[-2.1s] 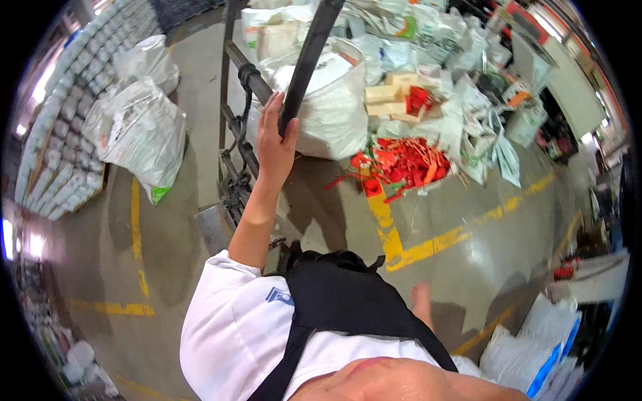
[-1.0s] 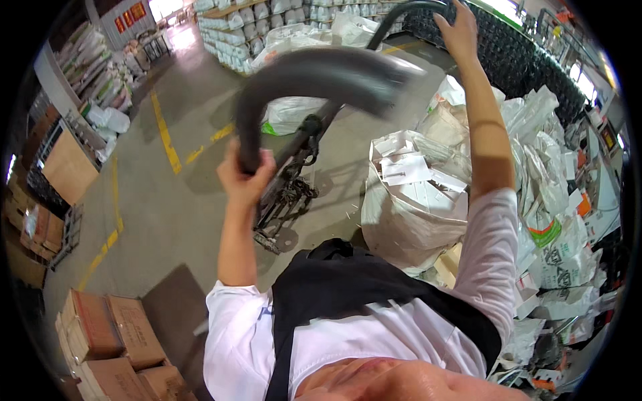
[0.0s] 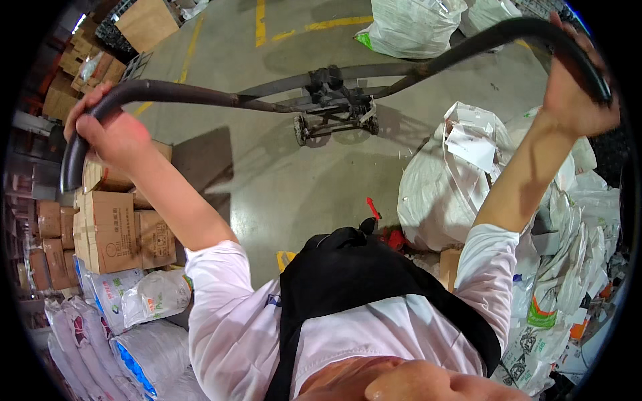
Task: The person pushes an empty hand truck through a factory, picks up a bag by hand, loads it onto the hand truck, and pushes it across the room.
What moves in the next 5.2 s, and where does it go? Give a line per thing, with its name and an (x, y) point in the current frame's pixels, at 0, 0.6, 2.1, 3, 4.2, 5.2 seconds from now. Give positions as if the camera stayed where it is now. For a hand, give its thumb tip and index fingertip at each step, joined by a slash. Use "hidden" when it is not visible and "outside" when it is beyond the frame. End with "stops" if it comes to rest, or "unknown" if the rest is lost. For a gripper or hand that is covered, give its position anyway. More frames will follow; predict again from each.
dark metal hand truck: (329, 92) (300, 162) (308, 8) outside outside outside
left hand: (83, 133)/(81, 110) (234, 311)/(211, 293) outside outside/(193, 2) outside outside

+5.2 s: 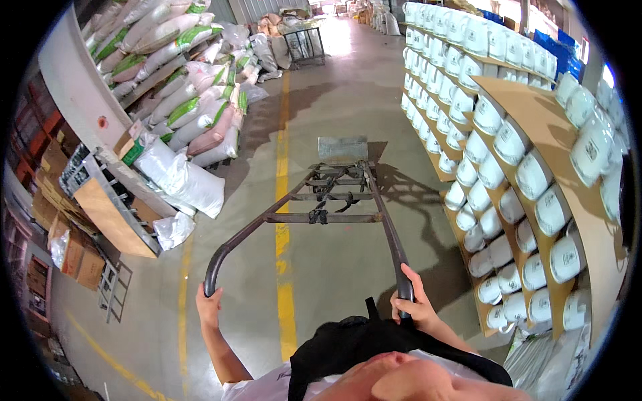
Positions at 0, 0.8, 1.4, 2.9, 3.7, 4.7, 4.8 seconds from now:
dark metal hand truck: (331, 195) (336, 114) (340, 80) (351, 40) (354, 31) (356, 19) (356, 18)
left hand: (220, 291)/(216, 289) (286, 186)/(281, 189) (302, 123)/(298, 126) (325, 57)/(324, 58) (339, 45)/(338, 46) (346, 25)/(345, 25) (346, 24)/(346, 25)
right hand: (397, 306)/(404, 267) (393, 180)/(396, 177) (382, 124)/(389, 126) (376, 54)/(380, 55) (382, 40)/(384, 41) (379, 9)/(379, 8) (383, 12)/(384, 11)

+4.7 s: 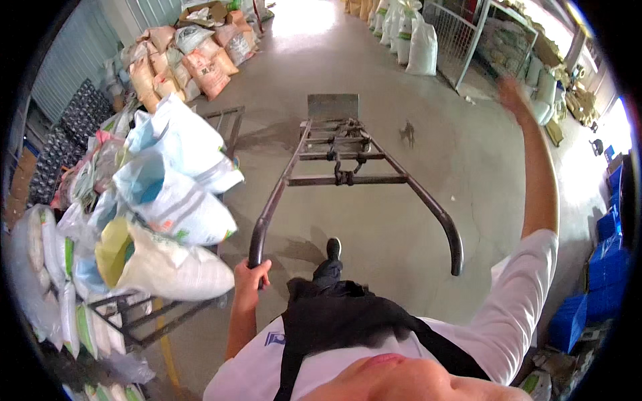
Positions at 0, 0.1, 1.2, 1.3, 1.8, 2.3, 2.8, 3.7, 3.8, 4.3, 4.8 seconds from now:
dark metal hand truck: (341, 160) (345, 139) (328, 29) (324, 25) (320, 5) (315, 2) outside outside outside outside outside
left hand: (268, 259)/(265, 267) (275, 242)/(271, 250) (299, 64)/(297, 69) (301, 56)/(298, 60) (297, 23)/(295, 26) (292, 14)/(291, 16) (291, 3)/(290, 4) outside outside outside outside
right hand: (485, 111)/(483, 96) (488, 118)/(488, 104) (360, 92)/(358, 97) (352, 92)/(352, 93) (396, 102)/(394, 105) (368, 8)/(366, 12) outside outside outside outside outside

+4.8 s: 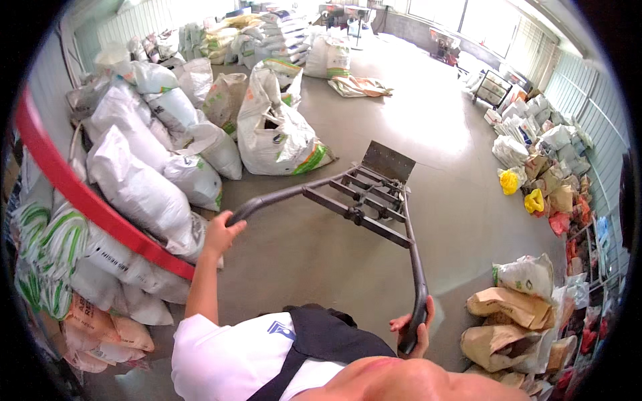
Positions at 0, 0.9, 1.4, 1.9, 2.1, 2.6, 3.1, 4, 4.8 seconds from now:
dark metal hand truck: (364, 200) (426, 99) (431, 78) (435, 73) (434, 72) (435, 68) (431, 60) (426, 48) (416, 43)
left hand: (245, 223)/(238, 224) (354, 102)/(350, 102) (381, 77)/(377, 78) (405, 78)/(402, 80) (414, 81)/(410, 83) (428, 78)/(424, 81) (429, 68)/(426, 70) (425, 54)/(423, 55) (415, 47)/(414, 48)
right hand: (424, 325)/(429, 297) (466, 141)/(457, 138) (461, 107)/(456, 105) (467, 101)/(464, 101) (470, 101)/(466, 102) (475, 97)/(473, 98) (468, 84)/(467, 86) (453, 63)/(454, 65) (440, 53)/(440, 55)

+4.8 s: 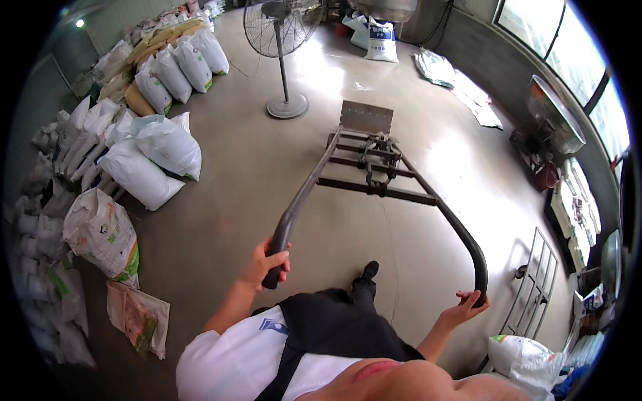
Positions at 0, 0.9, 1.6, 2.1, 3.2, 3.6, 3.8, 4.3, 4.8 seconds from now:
dark metal hand truck: (373, 168) (393, 85) (377, 62) (360, 56) (331, 49) (320, 48) (314, 46) (301, 46) (298, 53)
left hand: (287, 255)/(287, 247) (366, 138)/(362, 138) (375, 97)/(370, 99) (368, 76)/(366, 78) (333, 38)/(329, 39) (333, 30)/(327, 31) (324, 33)/(319, 31) (312, 118)/(312, 122) (267, 111)/(266, 114)
right hand: (480, 291)/(480, 291) (478, 149)/(479, 151) (446, 94)/(447, 97) (423, 74)/(424, 76) (350, 50)/(353, 45) (321, 44)/(325, 39) (317, 36)/(316, 34) (312, 37)/(315, 34) (311, 86)/(311, 87)

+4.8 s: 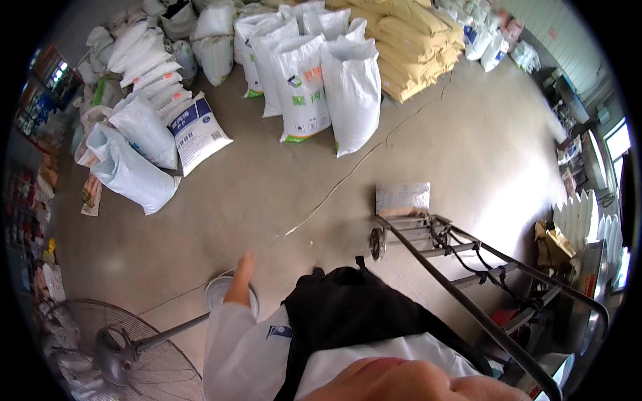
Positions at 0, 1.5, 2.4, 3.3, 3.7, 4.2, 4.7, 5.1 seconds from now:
white woven sack of dark blue pellets: (352, 95) (352, 95) (338, 100) (385, 109) (396, 117) (422, 112) (407, 133) (465, 182)
left hand: (247, 261)/(245, 260) (329, 83)/(308, 73) (331, 67)/(324, 70) (379, 96)/(385, 92) (442, 111)/(444, 112) (502, 90)/(498, 78) (504, 115)/(501, 119) (554, 146)/(549, 145)
right hand: (393, 297)/(398, 291) (402, 107)/(403, 112) (350, 41)/(343, 46) (425, 52)/(419, 50) (416, 32)/(416, 35) (392, 9)/(398, 14) (400, 24)/(413, 26) (464, 74)/(476, 71)

